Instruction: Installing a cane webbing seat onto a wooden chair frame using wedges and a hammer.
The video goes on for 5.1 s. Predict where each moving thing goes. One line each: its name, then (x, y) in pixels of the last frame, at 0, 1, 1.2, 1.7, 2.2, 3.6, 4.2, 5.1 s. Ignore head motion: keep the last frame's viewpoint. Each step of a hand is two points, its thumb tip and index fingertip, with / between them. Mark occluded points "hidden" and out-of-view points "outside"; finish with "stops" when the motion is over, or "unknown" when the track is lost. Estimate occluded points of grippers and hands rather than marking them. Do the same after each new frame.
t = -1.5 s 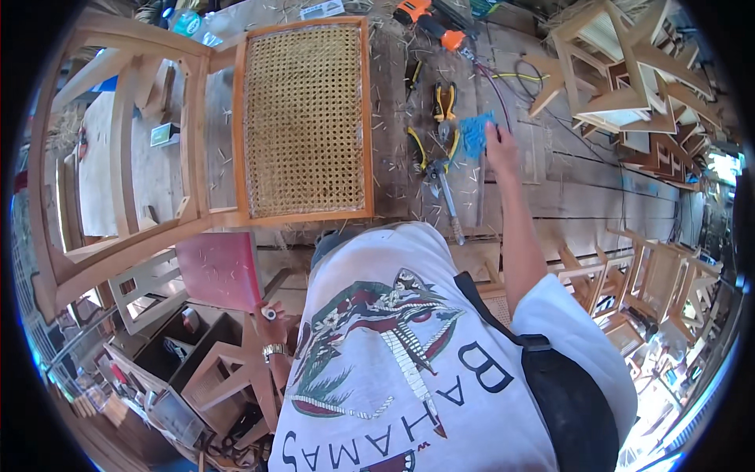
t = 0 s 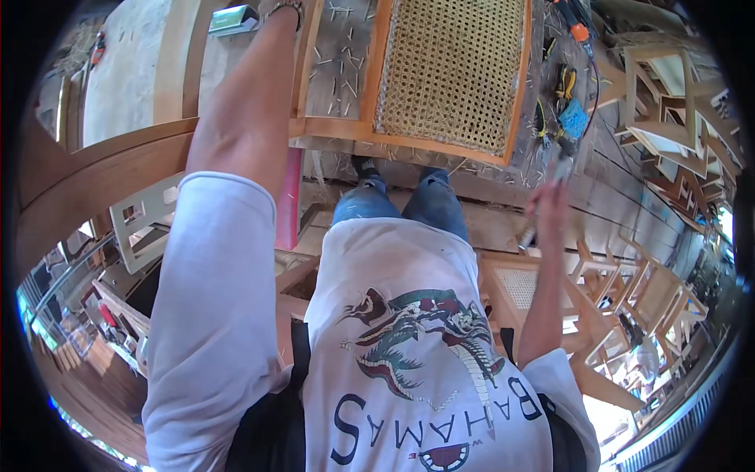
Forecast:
hammer with metal handle: (547, 195) (426, 166) (429, 159) (412, 158) (459, 179) (496, 182) (526, 92) (531, 5)
left hand: outside/(276, 4) outside outside outside outside outside outside/(277, 3) outside/(282, 5)
right hand: (546, 182)/(536, 178) (423, 173)/(433, 179) (423, 171)/(432, 178) (406, 171)/(417, 176) (455, 186)/(455, 196) (500, 186)/(495, 198) (529, 96)/(529, 103) (537, 12)/outside

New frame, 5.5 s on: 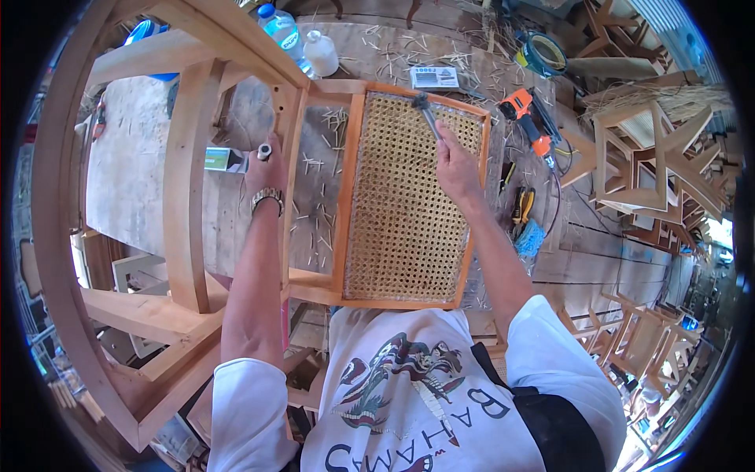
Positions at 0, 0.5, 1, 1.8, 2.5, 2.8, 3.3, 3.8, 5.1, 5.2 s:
hammer with metal handle: (434, 130) (392, 115) (397, 117) (396, 153) (400, 159) (389, 159) (390, 190) (388, 212) (500, 269) (500, 269)
knife with white handle: (263, 152) (265, 153) (265, 151) (266, 149) (267, 146) (267, 147) (267, 145) (268, 144) (254, 135) (254, 134)
left hand: (274, 134)/(263, 155) (277, 134)/(266, 155) (276, 135)/(263, 154) (275, 132)/(263, 153) (276, 132)/(264, 152) (275, 129)/(264, 149) (277, 131)/(264, 151) (278, 131)/(263, 151) (269, 124)/(252, 141) (269, 124)/(251, 141)
right hand: (442, 143)/(443, 121) (402, 130)/(397, 111) (407, 132)/(402, 109) (408, 169)/(404, 146) (411, 177)/(411, 152) (400, 173)/(396, 152) (404, 206)/(399, 183) (399, 230)/(391, 209) (419, 215)/(429, 204) (419, 202)/(427, 199)

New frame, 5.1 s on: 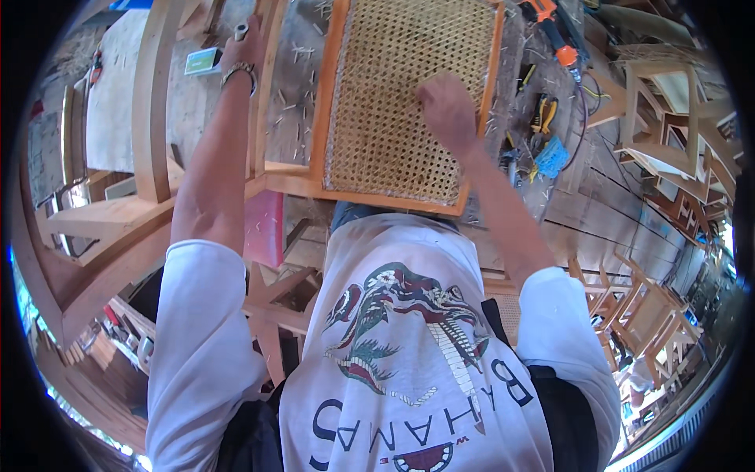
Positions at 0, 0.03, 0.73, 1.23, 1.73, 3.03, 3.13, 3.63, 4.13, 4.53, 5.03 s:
knife with white handle: (241, 31) (241, 31) (242, 30) (234, 48) (228, 60) (227, 40) (228, 39) (230, 40) (227, 41) (216, 43) (231, 63)
left hand: (255, 16)/(240, 39) (255, 17)/(240, 40) (255, 17)/(241, 41) (250, 26)/(244, 47) (247, 33)/(244, 51) (247, 19)/(239, 39) (247, 19)/(238, 39) (248, 19)/(241, 40) (249, 19)/(240, 42) (253, 22)/(234, 44) (240, 57)/(227, 50)
right hand: (416, 94)/(429, 84) (417, 81)/(427, 79) (506, 129)/(514, 117) (509, 60)/(515, 62) (510, 64)/(509, 74) (503, 79)/(509, 77) (502, 84)/(508, 81) (495, 117)/(501, 115) (488, 153)/(495, 140) (487, 179)/(495, 167) (498, 183)/(514, 171)

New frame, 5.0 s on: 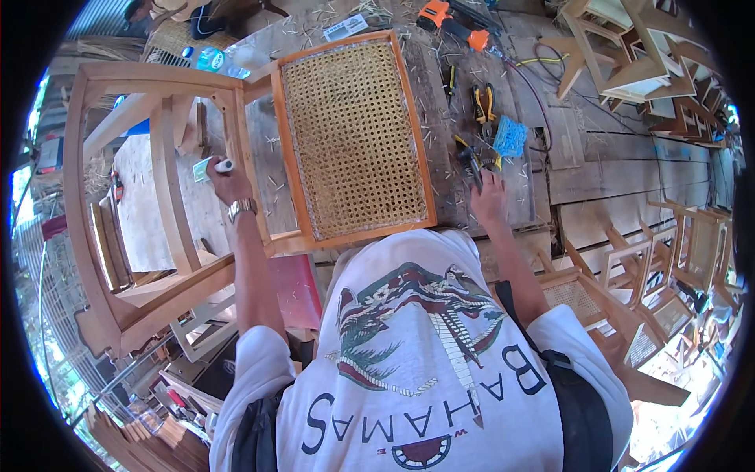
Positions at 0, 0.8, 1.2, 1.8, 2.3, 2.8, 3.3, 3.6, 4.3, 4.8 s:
hammer with metal handle: (478, 182) (478, 182) (478, 182) (478, 182) (478, 182) (478, 182) (471, 184) (470, 193) (486, 194) (563, 180)
knife with white handle: (223, 166) (322, 183) (359, 187) (428, 214) (379, 199) (468, 97) (466, 109) stops
blue cloth: (510, 138) (510, 138) (511, 128) (473, 241) (498, 168) (504, 174) stops
small black and yellow screwdriver: (449, 83) (449, 83) (449, 83) (449, 83) (449, 83) (449, 83) hidden hidden hidden (353, 140)
left hand: (227, 160)/(217, 157) (295, 182)/(313, 177) (347, 183)/(349, 181) (425, 202)/(427, 196) (384, 183)/(377, 175) (468, 92)/(447, 88) (452, 74)/(444, 74) (465, 80)/(461, 72) (480, 48)/(471, 36) (363, 134)/(353, 130)
right hand: (473, 185)/(483, 168) (480, 173)/(487, 164) (505, 134)/(517, 124) (478, 247)/(485, 239) (497, 181)/(508, 175) (515, 209)/(516, 202) (465, 215)/(474, 206) (468, 206)/(472, 207) (488, 218)/(486, 221) (541, 172)/(539, 171)

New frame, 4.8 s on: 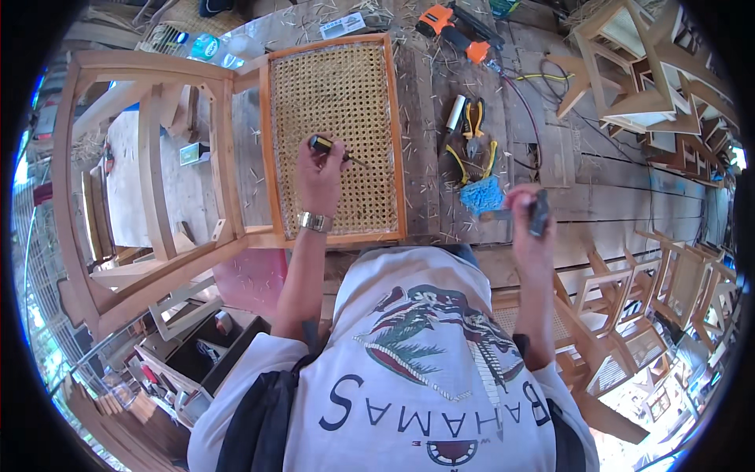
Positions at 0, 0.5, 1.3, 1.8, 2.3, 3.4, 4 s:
hammer with metal handle: (537, 215) (518, 300) (375, 156) (380, 145) (374, 157) (375, 168) (376, 171)
small black and yellow screwdriver: (329, 147) (339, 77) (365, 63) (359, 71) (347, 75) (360, 98) (347, 89)
left hand: (340, 142)/(331, 136) (348, 79)/(343, 71) (374, 70)/(370, 60) (366, 76)/(363, 64) (358, 81)/(353, 69) (366, 103)/(362, 92) (357, 93)/(352, 81)
right hand: (516, 202)/(514, 201) (504, 310)/(515, 303) (391, 179)/(394, 158) (388, 176)/(393, 154) (383, 191)/(388, 168) (389, 197)/(391, 175) (391, 200)/(393, 180)

